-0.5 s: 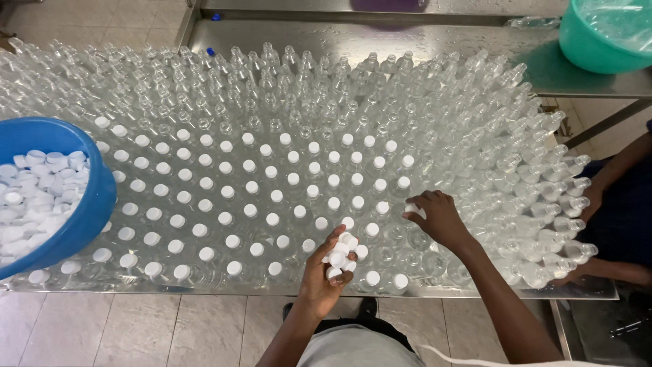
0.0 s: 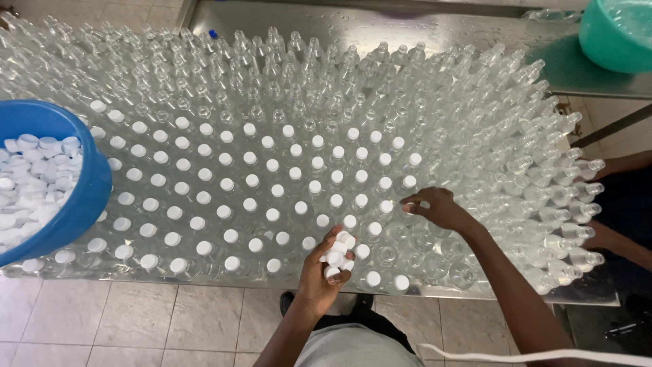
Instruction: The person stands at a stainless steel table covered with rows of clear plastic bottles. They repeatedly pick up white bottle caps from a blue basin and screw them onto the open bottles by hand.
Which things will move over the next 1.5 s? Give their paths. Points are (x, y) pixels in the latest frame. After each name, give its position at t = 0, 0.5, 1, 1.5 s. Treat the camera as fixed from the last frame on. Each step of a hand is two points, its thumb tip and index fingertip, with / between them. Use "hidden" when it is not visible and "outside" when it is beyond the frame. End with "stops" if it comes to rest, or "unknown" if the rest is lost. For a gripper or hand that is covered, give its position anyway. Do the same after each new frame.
handful of white bottle caps: (339, 255) (350, 254) (349, 260) (358, 261)
left hand: (334, 239)/(340, 228) (347, 238)/(355, 224) (347, 243)/(359, 228) (356, 241)/(369, 230)
right hand: (406, 207)/(401, 205) (406, 205)/(404, 202) (369, 253)/(361, 242) (377, 260)/(371, 248)

